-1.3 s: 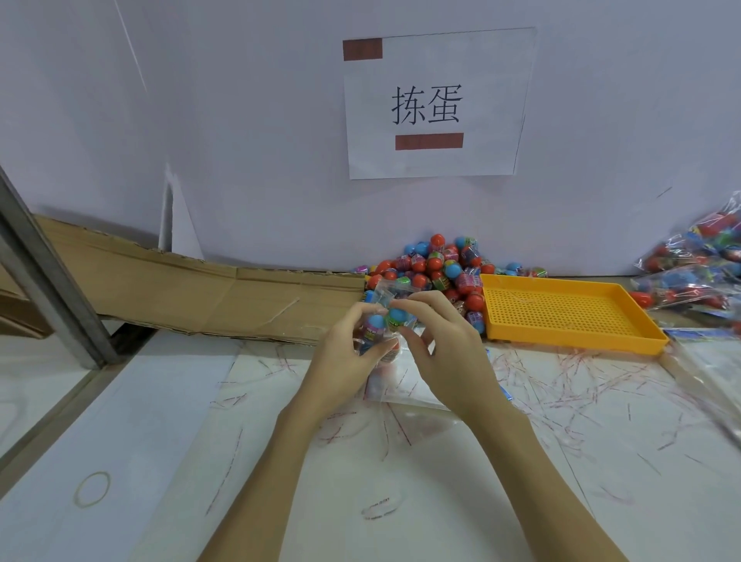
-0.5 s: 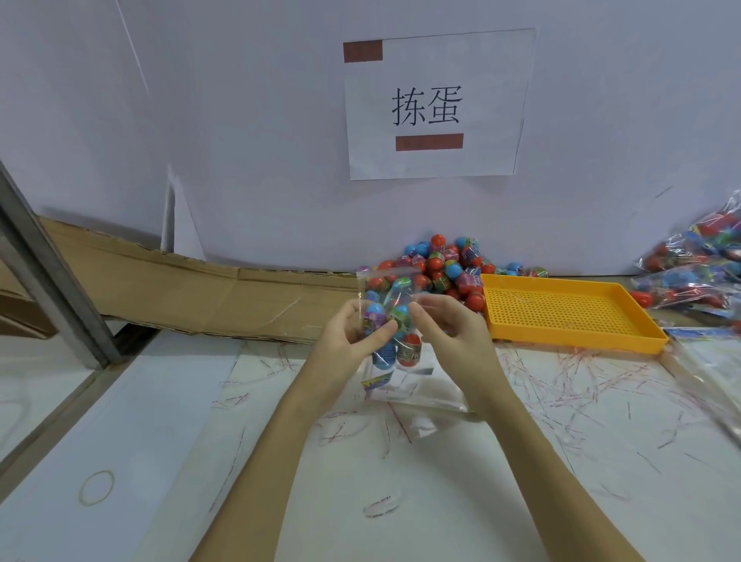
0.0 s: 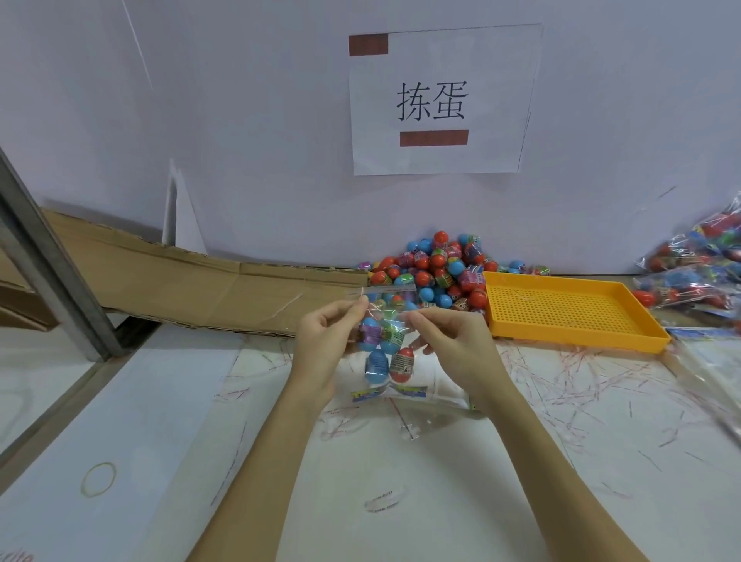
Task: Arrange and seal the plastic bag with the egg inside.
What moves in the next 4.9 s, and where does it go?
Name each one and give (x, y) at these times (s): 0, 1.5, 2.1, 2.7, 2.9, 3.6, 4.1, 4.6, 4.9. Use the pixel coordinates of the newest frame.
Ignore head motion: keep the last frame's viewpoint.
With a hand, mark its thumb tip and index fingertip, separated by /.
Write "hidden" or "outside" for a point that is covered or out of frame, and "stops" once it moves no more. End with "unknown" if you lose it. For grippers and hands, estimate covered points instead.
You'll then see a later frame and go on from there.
clear plastic bag of colored eggs: (388, 345) (394, 375) (397, 376) (396, 377) (396, 379) (395, 378) (334, 358) (330, 341) (346, 339)
blue egg with green wrapper: (393, 331) hidden hidden hidden hidden hidden (345, 346) (338, 330) (356, 335)
left hand: (366, 300)/(374, 310) (381, 317)/(393, 318) (386, 322)/(395, 321) (387, 321)/(397, 317) (389, 323)/(398, 318) (388, 323)/(397, 316) (312, 307)/(329, 305) (296, 301)/(312, 292) (318, 297)/(334, 292)
right hand: (413, 313)/(401, 314) (396, 321)/(396, 311) (393, 324)/(394, 312) (401, 321)/(397, 316) (404, 320)/(398, 316) (403, 315)/(401, 313) (431, 322)/(429, 321) (436, 329)/(432, 321) (442, 324)/(455, 332)

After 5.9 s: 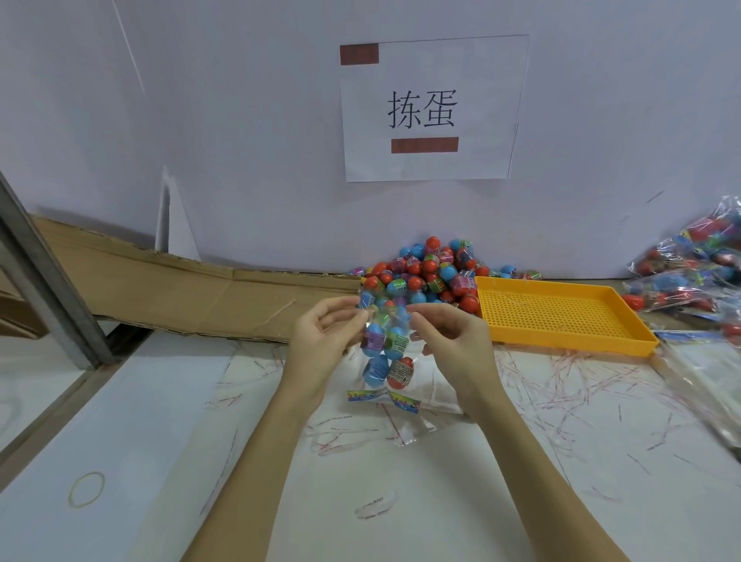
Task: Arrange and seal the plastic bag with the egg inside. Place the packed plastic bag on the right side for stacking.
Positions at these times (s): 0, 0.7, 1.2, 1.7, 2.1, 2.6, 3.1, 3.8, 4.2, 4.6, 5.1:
clear plastic bag of colored eggs: (386, 351) (383, 361) (384, 361) (390, 363) (394, 367) (374, 347) (376, 346) (395, 357) (373, 336) (372, 339) (381, 338)
blue egg with green wrapper: (396, 342) (390, 349) (394, 347) (396, 346) (396, 354) (361, 334) (360, 341) (393, 377) (389, 351) (385, 357) (396, 361)
left hand: (365, 313)/(359, 302) (351, 323)/(353, 310) (341, 327)/(352, 314) (355, 326)/(357, 320) (359, 318)/(367, 301) (346, 312)/(347, 310) (355, 311)/(361, 320) (371, 310)/(373, 343) (348, 300)/(364, 314) (336, 297)/(346, 310) (357, 300)/(350, 302)
right hand: (413, 313)/(409, 306) (415, 320)/(409, 309) (422, 325)/(412, 318) (413, 325)/(410, 316) (402, 325)/(406, 310) (401, 323)/(408, 348) (409, 309)/(404, 330) (415, 302)/(400, 325) (396, 320)/(387, 329) (400, 316)/(378, 322) (408, 310)/(392, 331)

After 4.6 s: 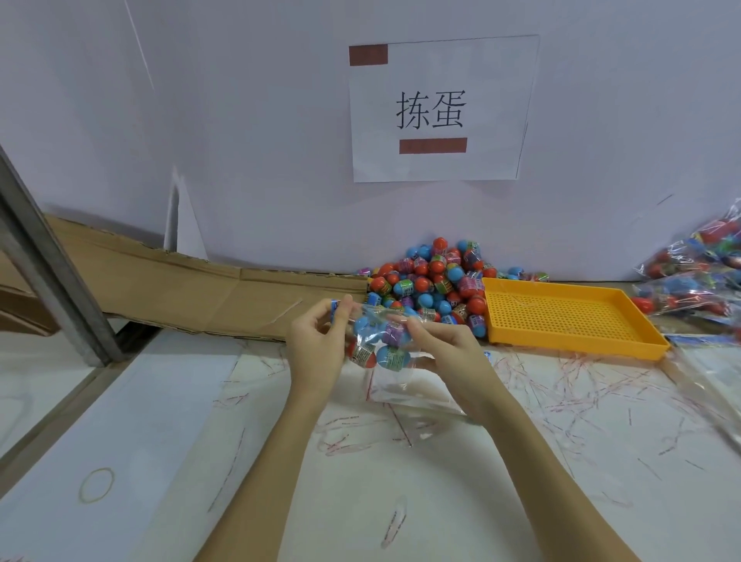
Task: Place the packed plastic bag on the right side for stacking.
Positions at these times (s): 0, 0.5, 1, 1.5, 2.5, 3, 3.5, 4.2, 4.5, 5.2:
clear plastic bag of colored eggs: (380, 340) (389, 339) (377, 318) (385, 324) (373, 326) (382, 366) (380, 340) (386, 339) (383, 317) (394, 304)
blue egg with green wrapper: (393, 358) (404, 361) (405, 346) (406, 330) (392, 317) (373, 342) (361, 325) (360, 347) (360, 332) (378, 323)
left hand: (344, 297)/(354, 311) (365, 300)/(358, 302) (358, 305)/(369, 304) (364, 298)/(376, 308) (324, 288)/(330, 321) (376, 310)/(382, 321) (347, 300)/(356, 313) (351, 302)/(358, 307) (337, 290)/(351, 305) (358, 303)/(362, 297)
right hand: (408, 316)/(386, 322) (416, 311)/(400, 332) (408, 311)/(391, 301) (411, 310)/(404, 319) (391, 343)/(392, 336) (407, 338)/(396, 320) (397, 324)/(387, 332) (417, 308)/(397, 329) (406, 328)/(402, 341) (427, 316)/(416, 320)

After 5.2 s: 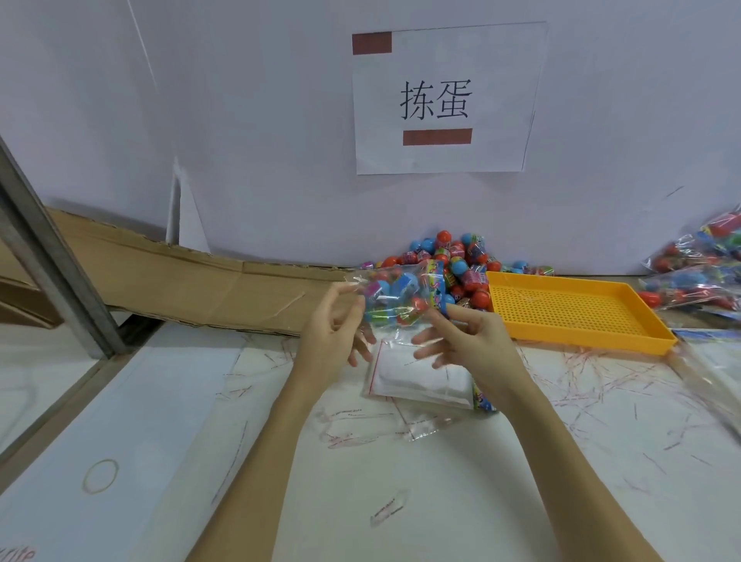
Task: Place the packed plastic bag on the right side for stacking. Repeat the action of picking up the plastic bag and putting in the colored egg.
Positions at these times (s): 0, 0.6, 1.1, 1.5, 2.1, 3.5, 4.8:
clear plastic bag of colored eggs: (397, 297) (420, 298) (400, 298) (394, 301) hidden hidden hidden
clear plastic bag with colorful header: hidden hidden hidden hidden (431, 367) (388, 327) (380, 361)
left hand: (361, 296)/(365, 290) (400, 338)/(415, 331) (391, 320)/(384, 291) (372, 302)/(376, 298) (415, 364)/(414, 349) (362, 289)/(357, 316) (405, 333)/(396, 315)
right hand: (430, 309)/(419, 313) (450, 285)/(427, 293) (412, 310)/(414, 290) (412, 316)/(409, 319) (475, 284)/(459, 280) (431, 322)/(424, 311) (403, 312)/(406, 295)

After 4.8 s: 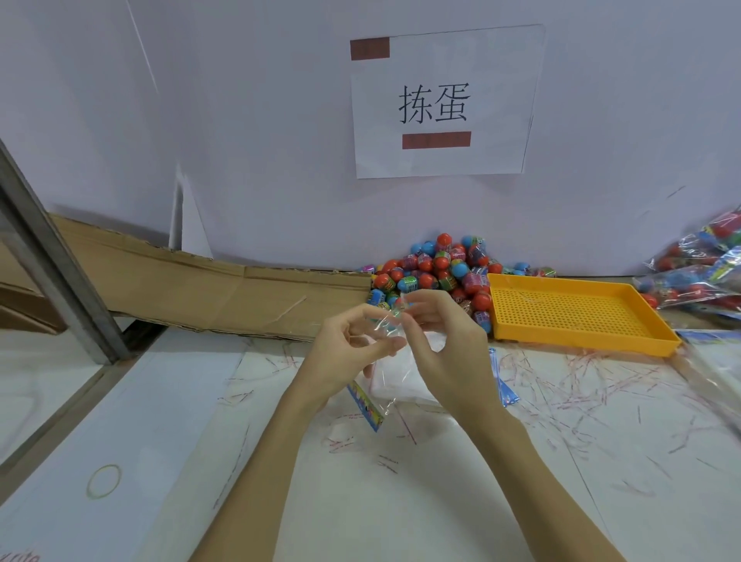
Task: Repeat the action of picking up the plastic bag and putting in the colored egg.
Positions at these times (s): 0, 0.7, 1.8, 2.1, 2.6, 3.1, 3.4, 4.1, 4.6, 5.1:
clear plastic bag with colorful header: (380, 365) (390, 324) (388, 318) (381, 322) (391, 359) (357, 332) (366, 344) (384, 364) (378, 362) (378, 368)
blue wrapped toy egg: (454, 322) (454, 322) (454, 322) (454, 322) (454, 322) (454, 322) (457, 320) (422, 327) (392, 332) (378, 341)
left hand: (404, 337)/(396, 318) (383, 322)/(377, 305) (375, 307)/(374, 315) (380, 318)/(382, 314) (391, 352)/(402, 312) (377, 331)/(356, 316) (391, 344)/(377, 321) (410, 371)/(403, 328) (407, 350)/(396, 322) (404, 350)/(396, 333)
right hand: (403, 316)/(406, 299) (431, 300)/(423, 306) (411, 320)/(401, 310) (415, 322)/(397, 311) (391, 354)/(369, 350) (429, 336)/(434, 321) (445, 324)/(446, 314) (416, 315)/(420, 274) (408, 327)/(395, 311) (393, 334)/(392, 330)

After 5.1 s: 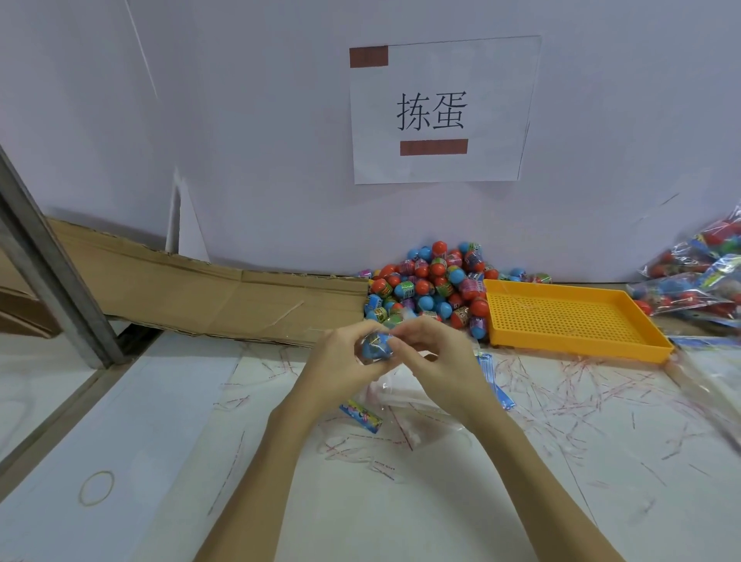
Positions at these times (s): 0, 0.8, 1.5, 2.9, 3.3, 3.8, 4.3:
clear plastic bag with colorful header: (375, 373) (376, 369) (356, 335) (369, 343) (371, 346) (374, 357) (371, 365)
blue wrapped toy egg: (375, 346) (370, 355) (339, 336) (349, 339) (353, 344) stops
blue wrapped toy egg: (425, 304) (425, 304) (425, 304) (422, 328) (422, 309) (390, 329) (374, 342)
left hand: (401, 355)/(393, 338) (408, 361)/(392, 322) (374, 319)/(355, 306) (384, 333)/(366, 312) (392, 346)/(373, 312) (404, 352)/(390, 314) (398, 342)/(392, 326)
right hand: (390, 339)/(390, 336) (401, 326)/(398, 320) (402, 338)/(400, 326) (429, 338)/(410, 315) (425, 307)/(432, 283) (400, 330)/(397, 313) (382, 339)/(368, 329)

